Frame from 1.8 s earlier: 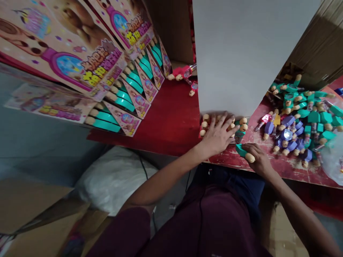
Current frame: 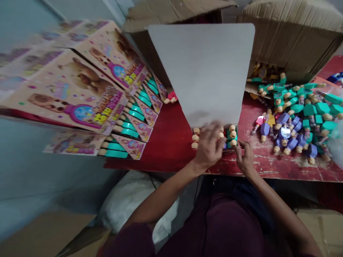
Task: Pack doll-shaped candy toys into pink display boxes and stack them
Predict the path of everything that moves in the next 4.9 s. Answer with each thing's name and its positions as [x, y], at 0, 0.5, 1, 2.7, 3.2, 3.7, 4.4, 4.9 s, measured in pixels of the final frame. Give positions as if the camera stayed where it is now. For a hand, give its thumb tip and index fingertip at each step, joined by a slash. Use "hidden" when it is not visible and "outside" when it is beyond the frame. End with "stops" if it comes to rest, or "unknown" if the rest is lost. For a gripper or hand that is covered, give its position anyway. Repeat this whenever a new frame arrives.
pink display box filled with toys: [214, 125] [200, 145] [211, 136] [224, 128] [228, 128] [229, 129] [228, 132] [201, 161]
left hand: [222, 138]/[221, 121] [153, 117]/[172, 138] [212, 160]/[212, 148] unknown
right hand: [238, 147]/[238, 142] [255, 109]/[228, 119] [226, 143]/[219, 130] [231, 144]/[231, 125] [232, 144]/[231, 126] [214, 134]/[209, 117] [229, 143]/[229, 120] [203, 171]/[197, 150]

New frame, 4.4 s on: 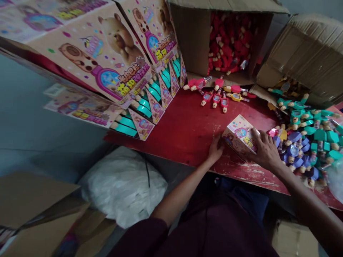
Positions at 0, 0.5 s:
pink display box filled with toys: [242, 138] [211, 160]
left hand: [223, 145]/[221, 135] [186, 165]/[191, 163]
right hand: [247, 150]/[253, 129] [223, 173]/[223, 151]

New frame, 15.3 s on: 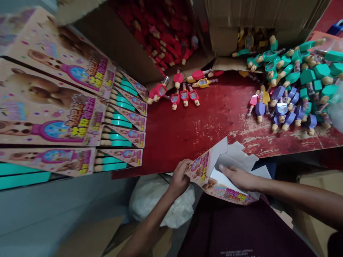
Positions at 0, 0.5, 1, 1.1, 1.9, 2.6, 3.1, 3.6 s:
empty pink display box: [222, 175] [217, 192] [216, 190] [215, 190] [207, 198] [210, 193] [213, 156] [192, 133]
left hand: [192, 170]/[193, 166] [201, 183]/[210, 157] [201, 170]/[198, 169] [200, 170]/[197, 168] [198, 172]/[196, 180] [200, 173]/[201, 169] [208, 180]/[198, 172] [221, 151]/[222, 149]
right hand: [216, 167]/[221, 183] [214, 180]/[217, 190] [270, 163]/[267, 156] [253, 165]/[245, 159] [238, 164]/[226, 176] [225, 178]/[221, 176] [234, 152]/[234, 160] [249, 136]/[241, 134]

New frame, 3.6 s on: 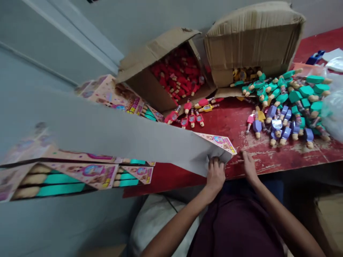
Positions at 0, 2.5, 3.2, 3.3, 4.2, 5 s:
empty pink display box: [196, 150] hidden hidden hidden [210, 129] [210, 129]
brown cardboard insert: hidden outside outside outside [256, 166] [249, 169]

